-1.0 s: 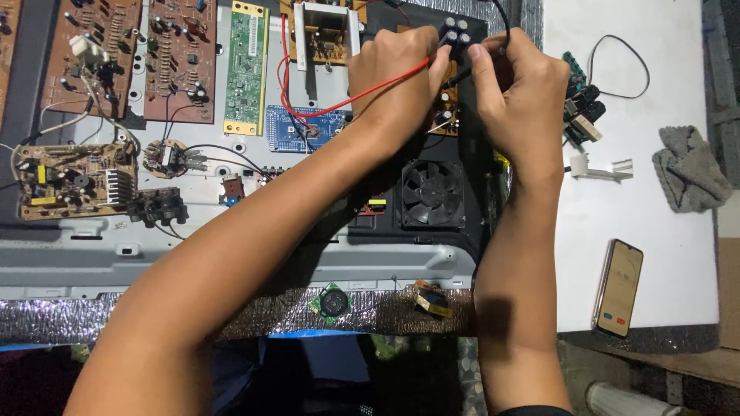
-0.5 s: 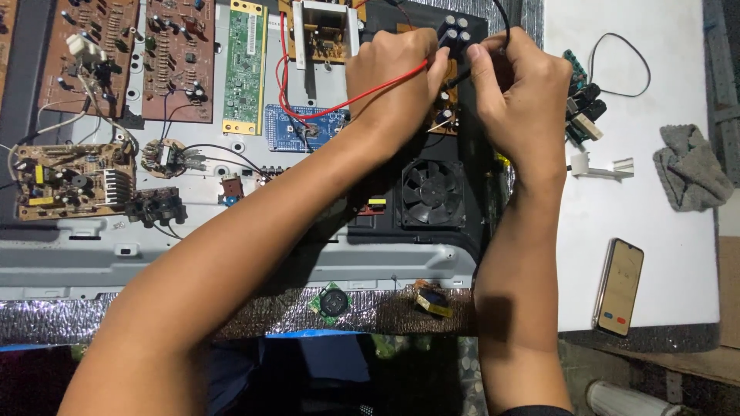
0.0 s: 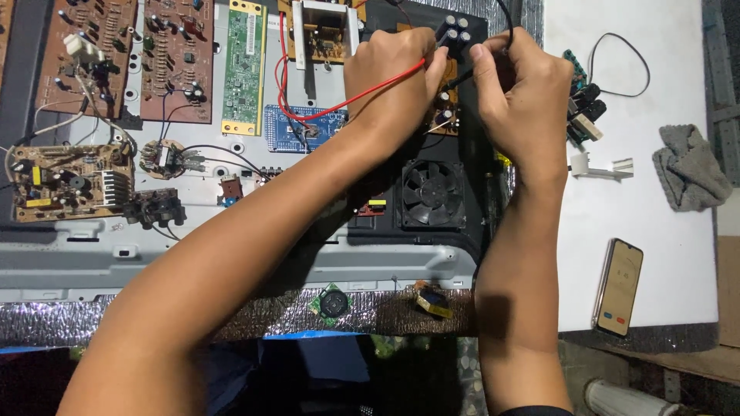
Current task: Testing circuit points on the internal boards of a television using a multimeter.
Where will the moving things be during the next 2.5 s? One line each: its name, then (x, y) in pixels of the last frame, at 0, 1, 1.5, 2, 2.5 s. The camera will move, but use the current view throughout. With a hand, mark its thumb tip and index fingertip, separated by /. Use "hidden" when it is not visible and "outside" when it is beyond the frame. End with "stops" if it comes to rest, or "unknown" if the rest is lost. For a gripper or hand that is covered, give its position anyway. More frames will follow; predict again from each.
red multimeter probe with lead: (421, 64) (412, 63) (411, 75) (409, 78) (405, 83)
black multimeter probe with lead: (466, 75) (467, 75) (473, 75) (461, 93) (463, 86)
left hand: (438, 49)/(422, 59) (433, 48)/(419, 63) (435, 61)/(416, 84) (432, 66)/(416, 87) (428, 67)/(413, 90)
right hand: (480, 51)/(483, 56) (482, 49)/(485, 55) (490, 50)/(489, 57) (475, 68)/(478, 73) (468, 69)/(472, 72)

